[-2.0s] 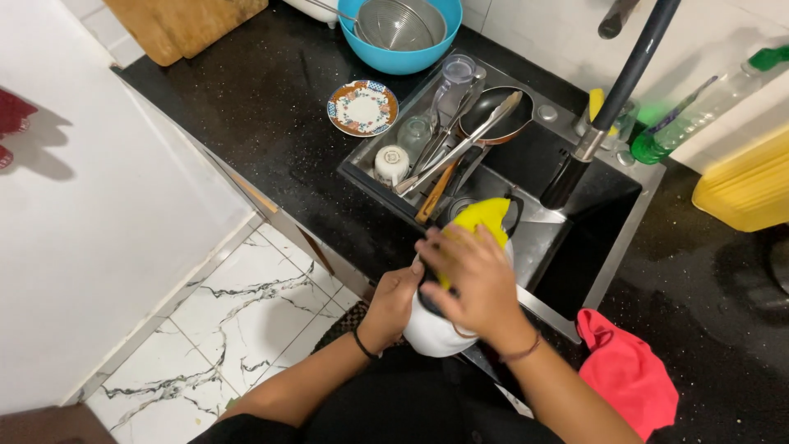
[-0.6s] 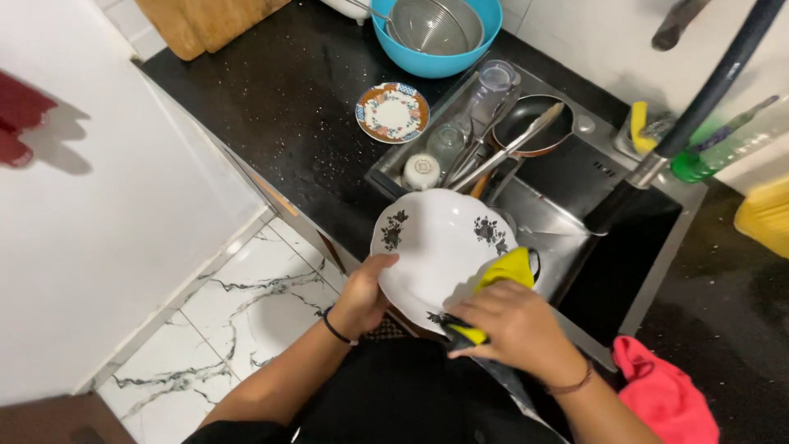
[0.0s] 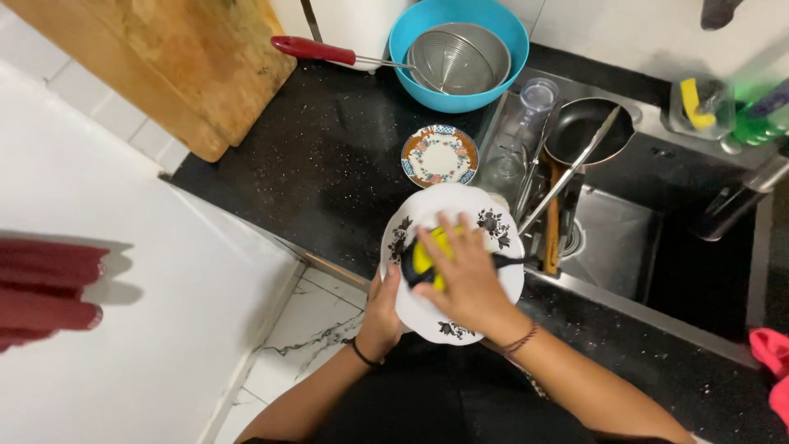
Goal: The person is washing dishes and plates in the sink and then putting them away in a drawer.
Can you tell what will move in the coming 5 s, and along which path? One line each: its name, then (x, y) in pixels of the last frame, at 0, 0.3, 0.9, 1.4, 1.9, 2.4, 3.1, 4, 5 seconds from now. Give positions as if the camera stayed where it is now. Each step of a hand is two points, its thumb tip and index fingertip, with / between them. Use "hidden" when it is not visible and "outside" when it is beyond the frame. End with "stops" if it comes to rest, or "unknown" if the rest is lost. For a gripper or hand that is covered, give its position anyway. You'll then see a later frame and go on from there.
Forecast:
white plate with black flowers: (451, 263) (420, 252) (383, 203) (321, 189) (340, 209) (355, 209) (401, 197) (405, 202) (340, 216)
yellow and black cloth: (434, 255) (432, 245) (410, 258) (467, 267) stops
saucer with brown and blue rim: (439, 158) (439, 158) (439, 158) (439, 158) (439, 158) (440, 145) (401, 191) (401, 196) (335, 221)
pink-red cloth: (773, 366) (773, 366) (773, 366) (773, 366) (773, 366) (773, 366) (773, 366) (773, 366) outside
left hand: (392, 264)/(417, 251) (364, 250)/(393, 239) (321, 209)/(355, 223) (254, 201)/(291, 197) (280, 215)/(311, 213) (298, 209)/(327, 207) (347, 198)/(376, 195) (348, 201)/(375, 194) (276, 238)/(296, 214)
right hand: (414, 293)/(420, 233) (418, 284)/(403, 236) (404, 296)/(379, 258) (444, 254)/(443, 225) (435, 201)/(436, 158) (450, 173)/(445, 154) (426, 230)/(408, 204) (424, 242)/(405, 218) (755, 341)/outside

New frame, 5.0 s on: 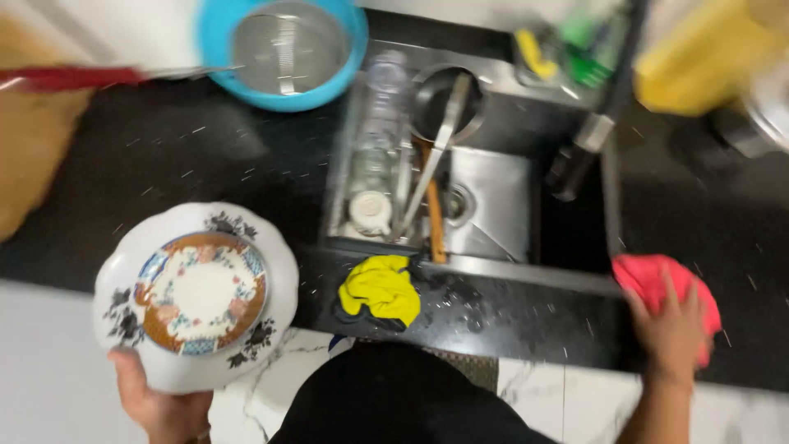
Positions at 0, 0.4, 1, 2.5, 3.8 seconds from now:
white plate with black flowers: (196, 297) (158, 359) (48, 362) (247, 195) (274, 181)
saucer with brown and blue rim: (202, 292) (168, 348) (72, 351) (251, 193) (272, 179)
pink-red cloth: (667, 300) (517, 287) (253, 264) (237, 282) (237, 282)
left hand: (111, 349)/(146, 298) (73, 440)/(97, 378) outside/(6, 381) (187, 193)/(215, 183) (233, 181)/(240, 172)

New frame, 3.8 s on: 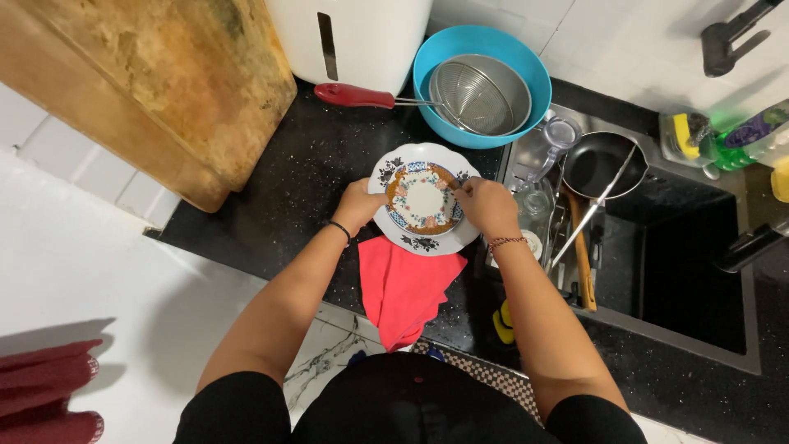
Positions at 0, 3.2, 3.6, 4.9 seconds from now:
saucer with brown and blue rim: (424, 199) outside hidden outside
left hand: (386, 195)/(389, 187) outside outside outside
right hand: (459, 193)/(465, 194) outside unknown

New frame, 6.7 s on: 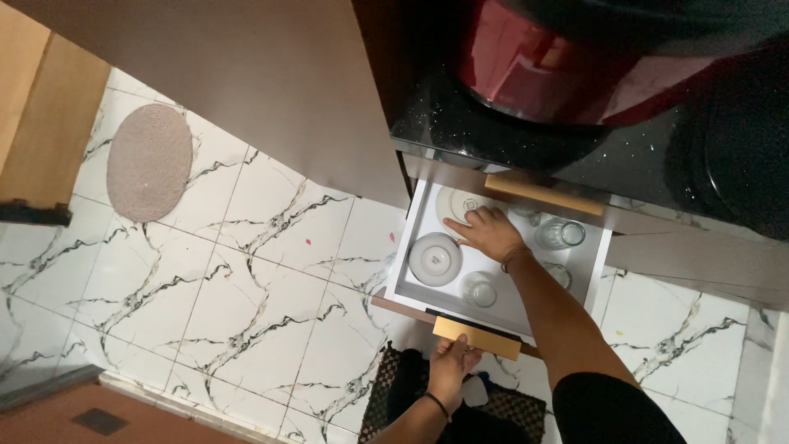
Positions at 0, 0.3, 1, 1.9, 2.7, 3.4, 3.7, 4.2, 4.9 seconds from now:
drawer with gold handle: (493, 265) (495, 265) (489, 253) (505, 207) (556, 231) hidden hidden hidden hidden
left hand: (463, 334)/(470, 339) (463, 332)/(471, 336) (461, 298)/(465, 298) (462, 209)/(468, 213) unknown
right hand: (461, 243)/(446, 219) (459, 245)/(446, 220) (536, 279)/(532, 266) outside outside outside outside outside outside

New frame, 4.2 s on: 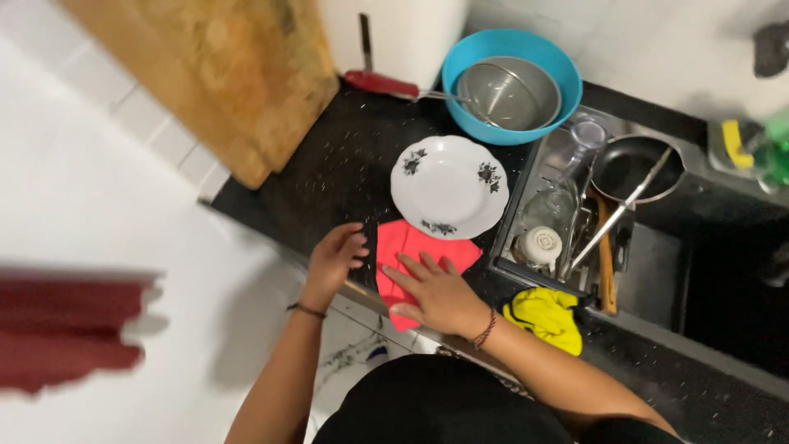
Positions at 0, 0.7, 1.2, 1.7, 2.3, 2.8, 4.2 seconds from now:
white plate with black flowers: (449, 187) (441, 183) (301, 221) (270, 233) (346, 192) (394, 179) (413, 175)
pink-red cloth: (417, 263) (431, 256) (437, 188) (401, 157) (448, 251) (446, 267) (447, 264)
left hand: (356, 239)/(359, 228) (401, 190)/(406, 186) (262, 257)/(270, 253) (234, 270)/(240, 269) (306, 217)/(311, 212) (355, 197)/(356, 196) (377, 189)/(381, 189)
right hand: (394, 314)/(385, 267) (400, 286)/(423, 258) (402, 202)/(425, 159) (373, 171)/(389, 139) (408, 273)/(422, 236) (418, 290)/(431, 250) (486, 142)/(501, 137)

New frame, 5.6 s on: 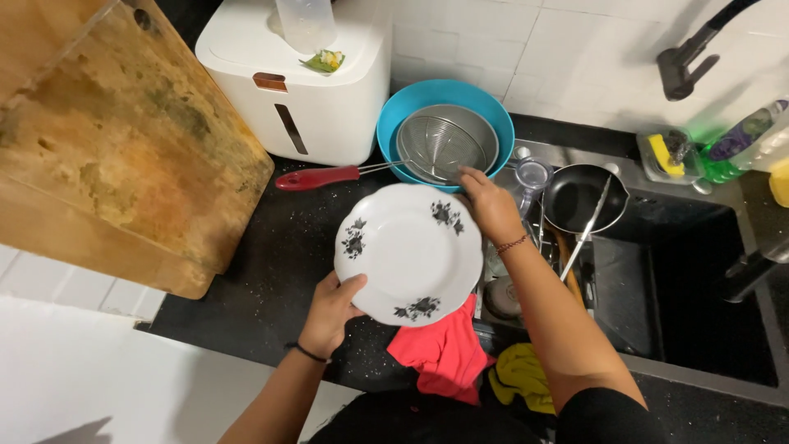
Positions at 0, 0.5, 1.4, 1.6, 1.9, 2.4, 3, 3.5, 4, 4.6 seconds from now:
white plate with black flowers: (408, 254) (446, 146) (432, 128) stops
pink-red cloth: (440, 350) (440, 350) (440, 350) (440, 350) (440, 350) (440, 350) (375, 268) (355, 280) stops
left hand: (363, 275)/(369, 266) (405, 172)/(406, 164) (408, 141)/(404, 137) (407, 144)/(403, 141) (411, 136)/(404, 142) (405, 192)/(381, 162) (320, 324)/(317, 300) (342, 320)/(339, 295) (539, 340)/(552, 311) (558, 300)/(559, 268)
right hand: (456, 197)/(464, 183) (562, 233)/(568, 207) (668, 345)/(672, 328) (643, 340)/(647, 322) (618, 330)/(619, 315) (535, 348)/(535, 322) (345, 303)/(351, 260) (494, 301)/(504, 277) (563, 258)/(582, 244) (570, 248)/(584, 227)

